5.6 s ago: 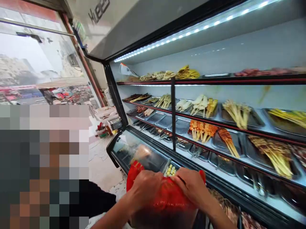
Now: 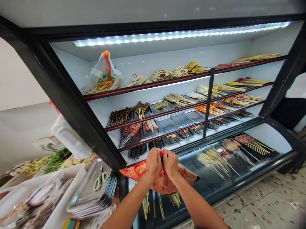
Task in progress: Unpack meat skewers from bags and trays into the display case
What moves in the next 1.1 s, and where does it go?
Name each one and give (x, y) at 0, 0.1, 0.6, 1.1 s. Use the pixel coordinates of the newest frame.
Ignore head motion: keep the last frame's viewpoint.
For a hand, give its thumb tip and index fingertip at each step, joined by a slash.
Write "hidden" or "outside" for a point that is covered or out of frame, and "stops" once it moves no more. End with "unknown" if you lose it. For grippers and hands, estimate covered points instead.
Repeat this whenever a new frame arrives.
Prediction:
red pork shashlik bag: (160, 179) (159, 179) (160, 173) (162, 170)
left hand: (160, 150)/(162, 155) (160, 151)/(161, 159) (136, 153)/(132, 164) (132, 168)/(133, 164)
right hand: (165, 150)/(162, 158) (162, 151)/(161, 160) (175, 145)/(176, 154) (176, 144)/(179, 153)

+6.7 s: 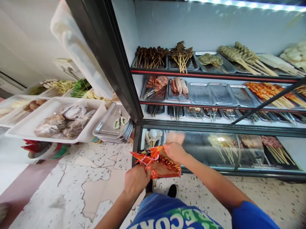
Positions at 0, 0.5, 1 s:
red pork shashlik bag: (159, 163) (159, 162) (158, 155)
right hand: (165, 148)/(167, 151) (172, 143)/(173, 148) (165, 137)/(165, 142)

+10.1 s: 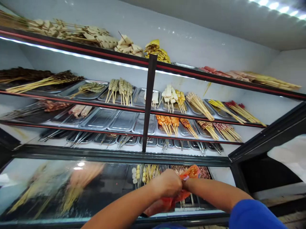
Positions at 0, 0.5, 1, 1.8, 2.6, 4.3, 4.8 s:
red pork shashlik bag: (170, 196) (190, 181) (186, 179) (176, 181) (178, 177) (180, 185) (180, 183)
bunch of red marinated pork skewers: hidden hidden (199, 165) (195, 158) (206, 128) (191, 126) (193, 127)
left hand: (176, 190)/(173, 192) (180, 170)/(179, 173) (182, 167)/(182, 171) (173, 167)/(173, 168) (174, 169)/(172, 168) (179, 178)/(178, 177) (180, 177)/(178, 177)

